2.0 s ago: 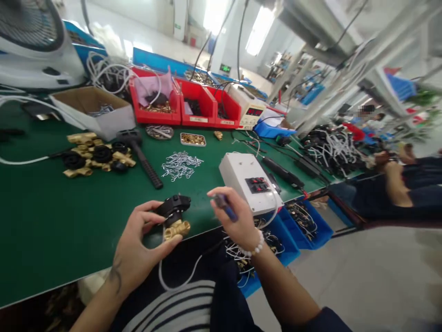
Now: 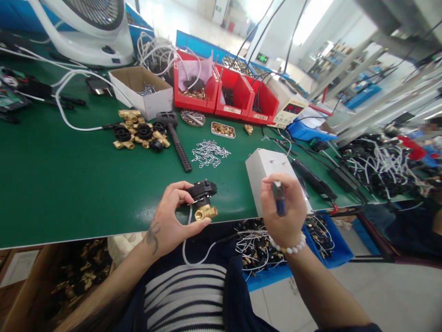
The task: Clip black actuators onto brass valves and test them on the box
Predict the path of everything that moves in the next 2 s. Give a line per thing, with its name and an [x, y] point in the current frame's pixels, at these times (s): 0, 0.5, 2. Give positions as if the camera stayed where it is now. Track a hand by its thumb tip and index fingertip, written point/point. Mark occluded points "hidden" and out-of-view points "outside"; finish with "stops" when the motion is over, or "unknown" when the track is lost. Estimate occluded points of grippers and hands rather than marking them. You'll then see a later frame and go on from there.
blue-handled pliers: [279, 197] [221, 203] hidden
left hand: [205, 216]/[191, 206] [205, 216]/[191, 205] [216, 219]/[202, 200]
right hand: [259, 189]/[253, 187] [247, 195]/[237, 196] [221, 199]/[220, 175]

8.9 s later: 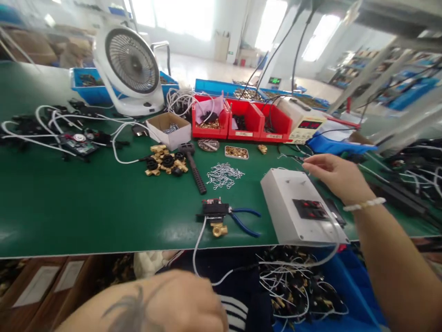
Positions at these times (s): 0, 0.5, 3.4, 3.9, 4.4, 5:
black actuator with brass valve: [215, 216] [215, 215] hidden hidden [233, 211] [237, 216]
right hand: [296, 167]/[301, 169] [278, 174]/[283, 176] [285, 169]/[285, 182] [285, 169]/[285, 182] [285, 168]/[288, 179] [287, 168]/[285, 178]

